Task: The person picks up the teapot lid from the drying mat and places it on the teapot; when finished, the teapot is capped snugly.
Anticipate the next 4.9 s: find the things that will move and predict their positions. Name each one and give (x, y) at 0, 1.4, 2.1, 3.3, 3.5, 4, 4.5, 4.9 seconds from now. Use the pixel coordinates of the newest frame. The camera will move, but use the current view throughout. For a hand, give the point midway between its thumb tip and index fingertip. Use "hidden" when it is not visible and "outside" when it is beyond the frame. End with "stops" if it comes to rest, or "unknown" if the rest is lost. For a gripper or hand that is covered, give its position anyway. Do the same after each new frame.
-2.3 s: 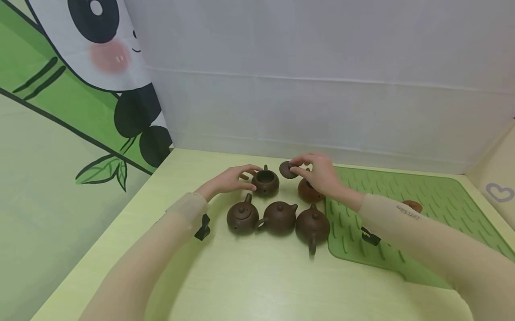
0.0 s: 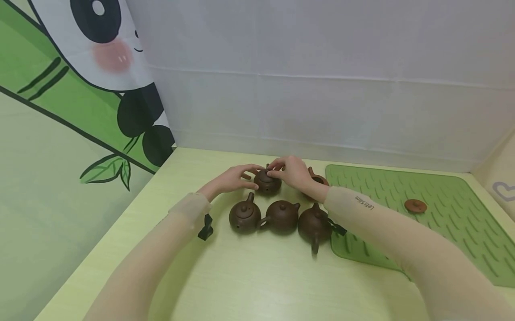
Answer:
left hand: (255, 177) (255, 177) (257, 175) (302, 178) stops
right hand: (260, 171) (267, 172) (298, 167) (378, 176) (390, 182) (408, 198) (408, 198) (405, 196)

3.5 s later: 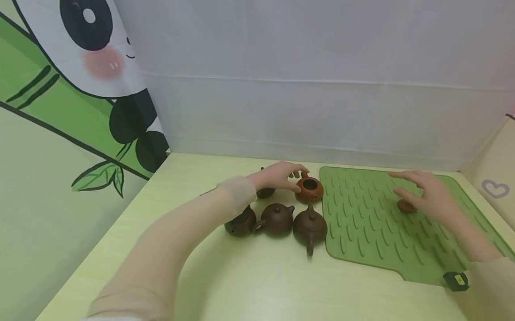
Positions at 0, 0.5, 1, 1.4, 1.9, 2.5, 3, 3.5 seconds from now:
reddish-brown teapot lid: (407, 206) (407, 206) (405, 199) (406, 199) (407, 203) (378, 184) (353, 167) hidden
right hand: (382, 182) (400, 197) (399, 197) (397, 196) (397, 199) (370, 182) (345, 166) unknown

